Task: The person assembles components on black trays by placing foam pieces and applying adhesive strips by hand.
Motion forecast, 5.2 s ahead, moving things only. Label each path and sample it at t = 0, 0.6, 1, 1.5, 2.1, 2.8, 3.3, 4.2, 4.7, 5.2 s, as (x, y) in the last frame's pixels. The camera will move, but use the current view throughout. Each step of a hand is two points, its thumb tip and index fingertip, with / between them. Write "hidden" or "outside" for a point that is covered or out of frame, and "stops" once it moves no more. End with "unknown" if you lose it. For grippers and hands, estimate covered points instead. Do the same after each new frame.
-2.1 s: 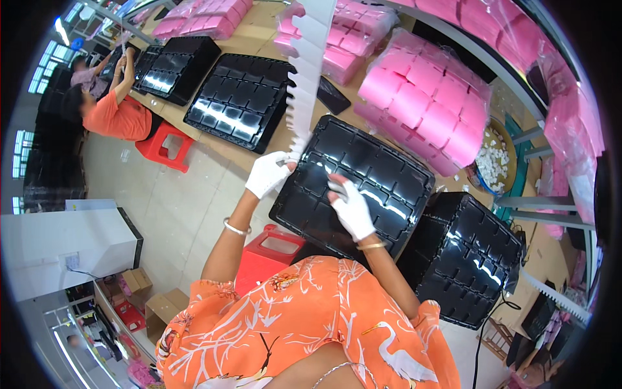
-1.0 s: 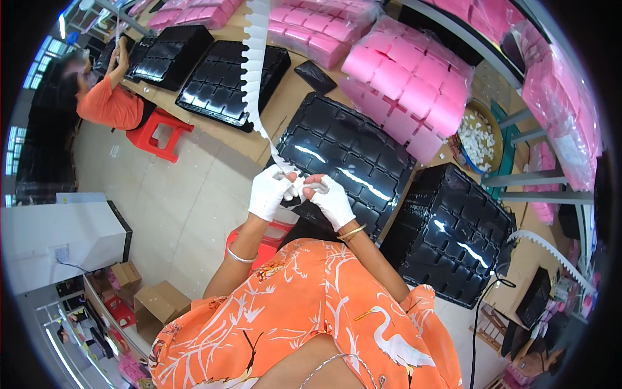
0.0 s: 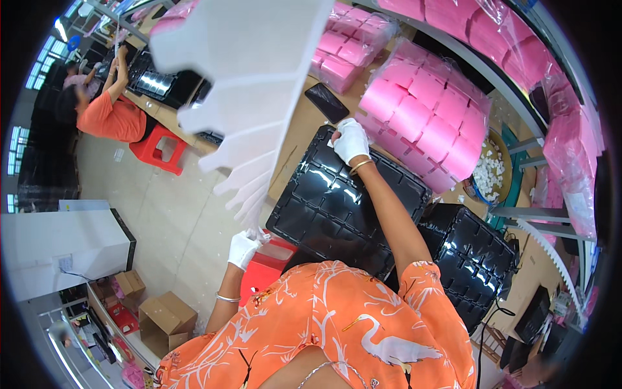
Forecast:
white serrated adhesive strip: (251, 107) (289, 105) (341, 122) (271, 115) (324, 145) (162, 133) (232, 121) (297, 137) (289, 141) (285, 144)
left hand: (264, 239)/(261, 239) (276, 232)/(276, 231) (275, 232)/(277, 230) (278, 231)/(279, 230) (309, 234)/(311, 232) (265, 243)/(264, 247) (278, 245)/(276, 243) (292, 239)/(292, 240) (315, 243)/(313, 239) (316, 241)/(314, 237)
right hand: (336, 142)/(339, 141) (334, 140)/(336, 135) (332, 131)/(332, 124) (323, 184)/(322, 179) (325, 247)/(326, 238) (406, 201)/(407, 202) (409, 188)/(414, 186) (391, 211)/(393, 211) (412, 192)/(414, 191) (409, 190)/(414, 188)

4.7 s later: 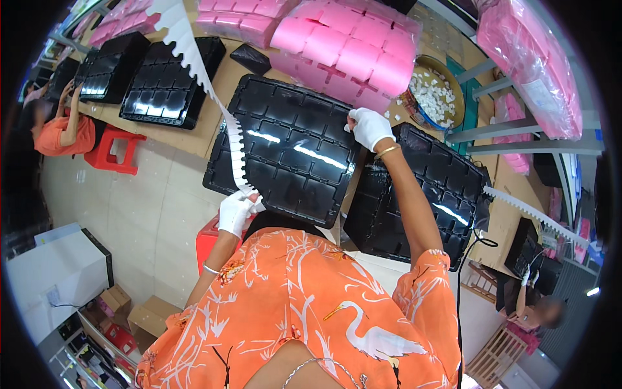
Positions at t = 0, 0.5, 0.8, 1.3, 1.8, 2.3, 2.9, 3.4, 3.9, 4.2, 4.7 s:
white serrated adhesive strip: (214, 97) (208, 100) (208, 101) (191, 102) (216, 107) (253, 123) (215, 142) (227, 144) (224, 140) (252, 138) (223, 142)
left hand: (257, 193)/(256, 191) (258, 192)/(257, 190) (258, 194)/(258, 192) (260, 191)/(259, 189) (265, 194)/(265, 191) (284, 200)/(285, 198) (258, 211)/(260, 215) (242, 212)/(244, 216) (247, 201)/(248, 202) (251, 197)/(251, 199) (259, 207)/(262, 208)
right hand: (351, 124)/(353, 123) (349, 124)/(353, 121) (349, 124)/(352, 122) (351, 119)/(352, 117) (310, 186)/(316, 185) (296, 208)/(297, 200) (317, 212)/(322, 211) (323, 205)/(327, 204) (323, 207)/(325, 207) (323, 209)/(324, 210) (280, 222)/(282, 218)

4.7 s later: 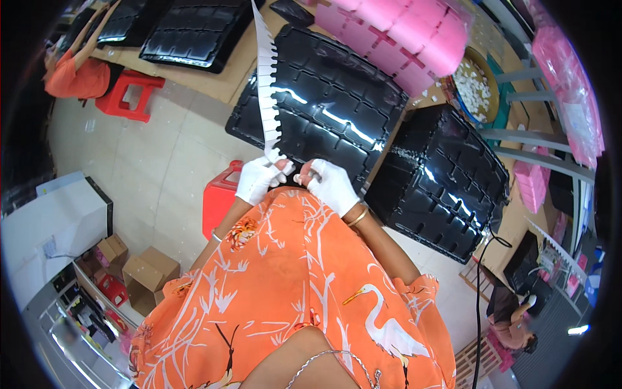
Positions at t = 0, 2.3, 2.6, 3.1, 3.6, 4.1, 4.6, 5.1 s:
white serrated adhesive strip: (266, 78) outside stops
pink slotted foam sheet: (377, 44) (377, 44) (377, 44) (377, 44) (379, 45) (362, 37) (320, 101) (318, 104)
left hand: (283, 161)/(285, 163) (207, 117)/(206, 108) (209, 110)/(213, 104) (298, 42)/(292, 28) (304, 24)/(301, 26) (277, 41)/(275, 41) (240, 111)/(241, 96) (238, 116)/(237, 100)
right hand: (304, 180)/(307, 175) (250, 128)/(253, 127) (283, 107)/(291, 107) (485, 102)/(484, 101) (430, 93)/(447, 82) (387, 104)/(408, 96) (342, 169)/(363, 156) (345, 175)/(362, 161)

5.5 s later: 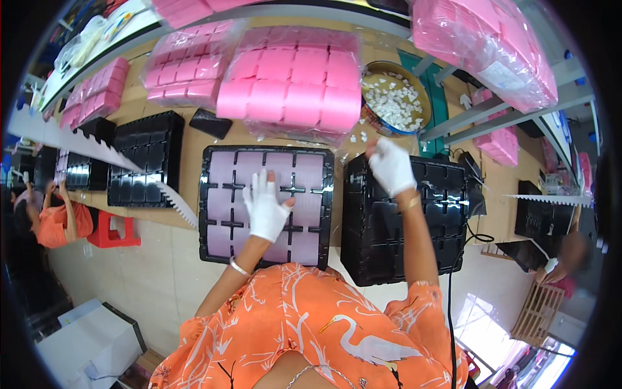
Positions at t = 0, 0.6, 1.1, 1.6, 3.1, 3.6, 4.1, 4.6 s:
left hand: (287, 200)/(269, 175) (306, 194)/(289, 167) (308, 193)/(292, 166) (304, 194)/(287, 167) (255, 182)/(244, 161) (237, 174)/(224, 156) (280, 277)/(277, 251) (262, 269)/(256, 243)
right hand: (372, 153)/(370, 149) (381, 144)/(381, 141) (393, 119)/(395, 117) (360, 148)/(363, 132) (291, 188)/(307, 164) (297, 184)/(311, 163) (307, 278)/(301, 259) (304, 268)/(301, 249)

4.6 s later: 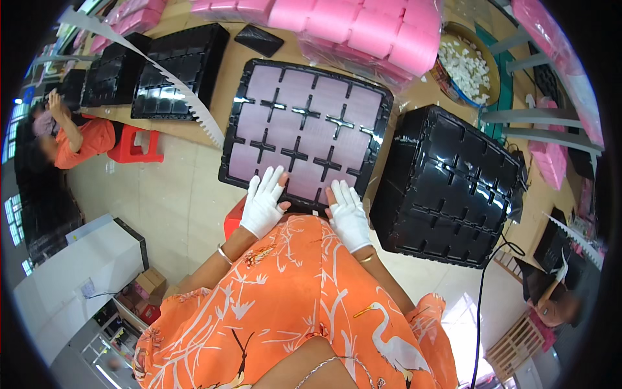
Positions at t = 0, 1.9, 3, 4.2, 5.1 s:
white serrated adhesive strip: (160, 70) (160, 70) (160, 70) (121, 75) (193, 113)
black plastic tray: (304, 134) (107, 156) (174, 76) stops
left hand: (284, 203)/(283, 173) (98, 223)/(94, 210) (153, 103)/(145, 111) (221, 152)/(230, 138) (272, 189)/(291, 150)
right hand: (329, 212)/(331, 190) (347, 198)/(348, 174) (340, 160)/(342, 137) (339, 148)/(336, 136) (295, 173)/(293, 189)

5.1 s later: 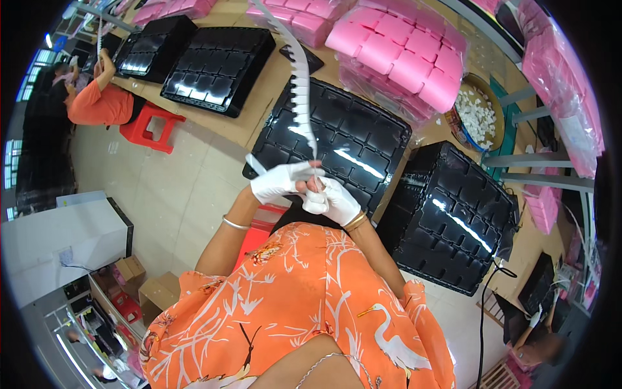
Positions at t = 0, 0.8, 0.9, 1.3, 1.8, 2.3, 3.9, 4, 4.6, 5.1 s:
white serrated adhesive strip: (300, 83) (249, 62) (225, 64) (108, 103) (191, 51) (249, 40) (239, 82) (243, 83) (183, 103) (204, 90)
left hand: (301, 187)/(318, 161) (294, 171)/(295, 171) (282, 171)/(285, 170) (210, 194)/(210, 192) (250, 185)/(247, 186) (256, 180)/(253, 183) (264, 180)/(266, 176) (264, 180)/(267, 176) (234, 184)/(238, 188) (246, 178)/(247, 183)
right hand: (322, 178)/(315, 194) (305, 181)/(307, 177) (296, 180)/(299, 175) (311, 100)/(312, 99) (310, 90)/(311, 90) (308, 92)/(313, 87) (275, 178)/(277, 175) (274, 179)/(276, 175) (264, 173)/(270, 174) (266, 167)/(268, 165)

